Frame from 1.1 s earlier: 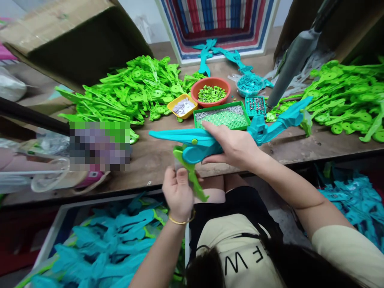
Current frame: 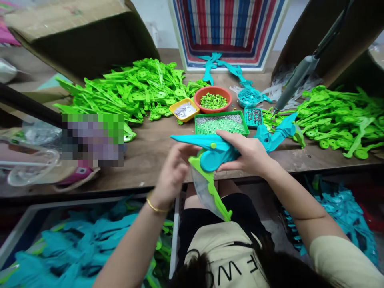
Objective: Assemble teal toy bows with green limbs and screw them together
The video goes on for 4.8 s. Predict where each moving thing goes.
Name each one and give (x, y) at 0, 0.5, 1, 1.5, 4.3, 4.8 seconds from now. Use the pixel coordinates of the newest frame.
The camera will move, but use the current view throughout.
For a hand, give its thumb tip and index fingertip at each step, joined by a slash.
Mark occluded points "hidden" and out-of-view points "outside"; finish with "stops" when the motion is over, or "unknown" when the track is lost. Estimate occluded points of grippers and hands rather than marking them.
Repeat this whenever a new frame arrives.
teal toy bow with green limbs: (259, 139) (253, 148) (228, 147) (222, 155) (121, 198) (143, 185)
left hand: (189, 165)/(195, 149) (197, 178)/(190, 177) (176, 164)/(168, 165) (193, 168)/(188, 152) (119, 202)/(102, 198) (141, 185)/(133, 180)
right hand: (216, 173)/(215, 132) (200, 170)/(201, 160) (226, 166)/(224, 146) (235, 157)/(231, 148) (180, 116)/(182, 112) (166, 125)/(167, 127)

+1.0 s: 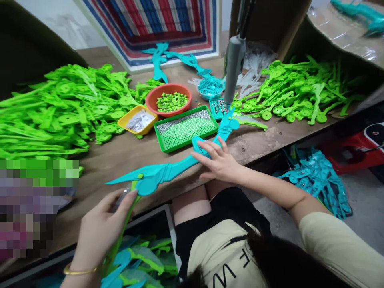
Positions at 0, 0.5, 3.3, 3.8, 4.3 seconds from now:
teal toy bow with green limbs: (198, 152) (192, 163) (80, 258) (106, 231) (123, 221)
left hand: (139, 192)/(132, 195) (162, 190)/(151, 174) (77, 265)/(50, 270) (102, 233)/(92, 230) (124, 224)/(111, 218)
right hand: (201, 174)/(191, 154) (207, 161)/(200, 153) (136, 131)/(138, 124) (108, 153)/(113, 153) (126, 188)/(131, 189)

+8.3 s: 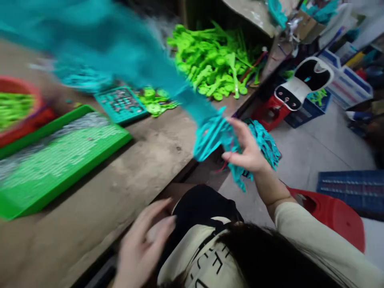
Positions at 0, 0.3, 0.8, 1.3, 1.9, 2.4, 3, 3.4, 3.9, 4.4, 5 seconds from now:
teal bow half shell with LED wires: (210, 128) (17, 206) outside outside outside (28, 276) (27, 270) outside stops
left hand: (185, 218)/(175, 197) (134, 196)/(115, 190) (47, 177)/(31, 178) (28, 181)/(33, 182) (91, 254)/(85, 243) (87, 235)/(96, 218) outside outside outside outside outside
right hand: (224, 156)/(226, 123) (99, 168)/(86, 153) (91, 141)/(90, 140) (83, 143)/(93, 143) (80, 222)/(65, 222) (103, 135)/(99, 138) (137, 200)/(124, 188) (122, 230)/(129, 215) (122, 205)/(127, 196) (123, 189)/(135, 179) (116, 158)/(121, 149)

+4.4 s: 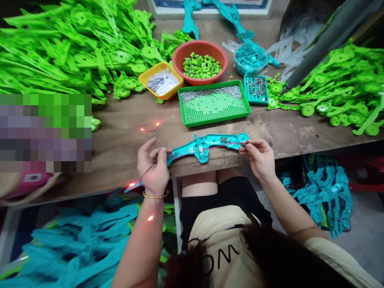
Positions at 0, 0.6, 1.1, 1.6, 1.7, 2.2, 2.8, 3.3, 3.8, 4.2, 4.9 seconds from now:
left hand: (165, 149)/(155, 139) (185, 139)/(183, 133) (210, 137)/(217, 134) (209, 143)/(207, 141) (213, 152)/(208, 139) (201, 156)/(199, 152) (203, 158)/(201, 154) (203, 157)/(201, 154) (203, 157)/(200, 154) (198, 156)/(197, 158) (181, 154)/(182, 157)
right hand: (247, 145)/(249, 143) (254, 123)/(255, 118) (275, 108)/(275, 107) (206, 159)/(206, 161) (223, 139)/(223, 140) (219, 136)/(218, 137) (216, 143)/(214, 144) (217, 147)/(215, 149) (218, 142)/(219, 143) (211, 150)/(211, 149) (213, 156)/(212, 158)

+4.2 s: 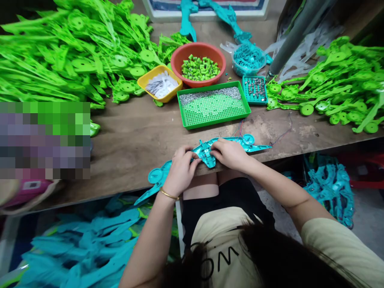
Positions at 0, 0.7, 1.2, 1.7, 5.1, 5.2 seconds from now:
teal bow half shell with LED wires: (205, 152) (203, 154) (210, 159) (215, 157) stops
left hand: (199, 158)/(198, 160) (183, 157)/(184, 159) (172, 155)/(172, 157) unknown
right hand: (212, 152)/(212, 151) (215, 158)/(213, 159) (232, 126)/(232, 123) (236, 160)/(239, 144) (209, 166)/(209, 159) (208, 162)/(208, 156)

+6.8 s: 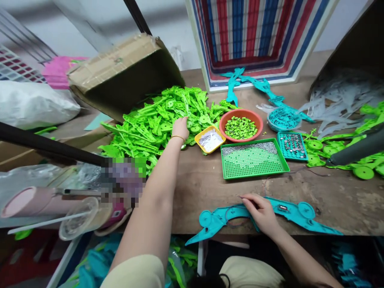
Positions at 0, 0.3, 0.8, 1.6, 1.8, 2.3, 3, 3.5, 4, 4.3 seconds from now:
teal bow half shell with LED wires: (255, 210) (255, 210) (255, 210) (255, 210) (255, 210) (255, 210) (255, 210) (255, 210) (267, 202) (266, 202)
green bow limb piece: hidden hidden hidden hidden hidden hidden (170, 150) (186, 185) (197, 201) (202, 200)
left hand: (187, 128)/(188, 118) (181, 129)/(181, 124) (198, 120)/(197, 119) (177, 122)/(168, 113) (161, 132)/(161, 128) (173, 144)/(170, 136) (189, 145)/(187, 141) (209, 180)/(207, 177) (223, 220)/(227, 206) (219, 222)/(223, 204)
right hand: (244, 200)/(240, 200) (242, 202)/(238, 202) (241, 204)/(238, 203) (241, 206)/(237, 204) (240, 206)/(237, 204) (240, 206)/(237, 204) (240, 205)/(236, 204) (242, 203)/(239, 202) (251, 195)/(247, 194) (250, 194)/(247, 194)

